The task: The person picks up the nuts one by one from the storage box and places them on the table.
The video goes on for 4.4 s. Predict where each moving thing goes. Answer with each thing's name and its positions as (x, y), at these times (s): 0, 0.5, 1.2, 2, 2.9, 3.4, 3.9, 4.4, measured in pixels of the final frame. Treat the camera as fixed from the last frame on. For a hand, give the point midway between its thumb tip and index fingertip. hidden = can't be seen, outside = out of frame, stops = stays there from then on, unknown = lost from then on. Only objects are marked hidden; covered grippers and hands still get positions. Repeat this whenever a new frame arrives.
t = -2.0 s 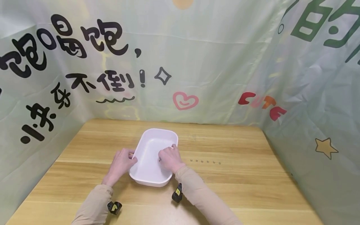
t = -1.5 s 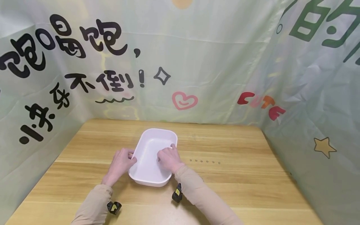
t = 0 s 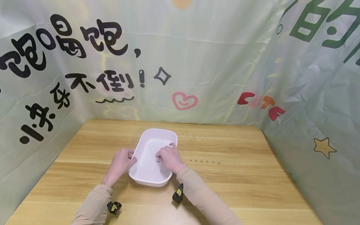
small metal nut: (156, 157) (156, 156) (158, 157) (176, 157) (207, 162) (221, 164) stops
right hand: (162, 160) (158, 157) (162, 157) (179, 158) (211, 164) (225, 166) stops

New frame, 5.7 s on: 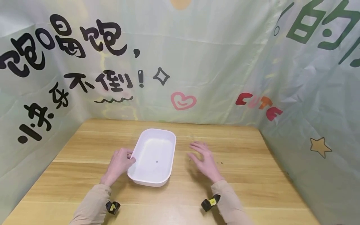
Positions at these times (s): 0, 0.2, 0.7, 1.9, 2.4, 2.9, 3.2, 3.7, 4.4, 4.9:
small metal nut: (156, 162) (156, 162) (156, 162) (157, 162) (156, 161) (154, 160) (153, 160) (155, 152) (180, 153) (195, 157)
right hand: (191, 151) (172, 154) (161, 164) (162, 165) (162, 165) (157, 161) (156, 162) (157, 153) (182, 155) (198, 158)

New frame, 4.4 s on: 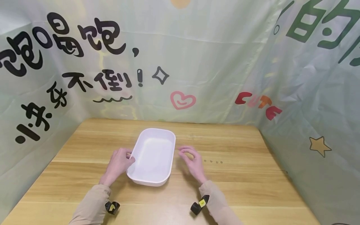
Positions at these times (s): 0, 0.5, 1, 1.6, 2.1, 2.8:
small metal nut: (179, 153) (195, 156) (217, 159) (223, 161) (225, 162) (226, 162)
right hand: (182, 154) (198, 158) (221, 161) (227, 161) stops

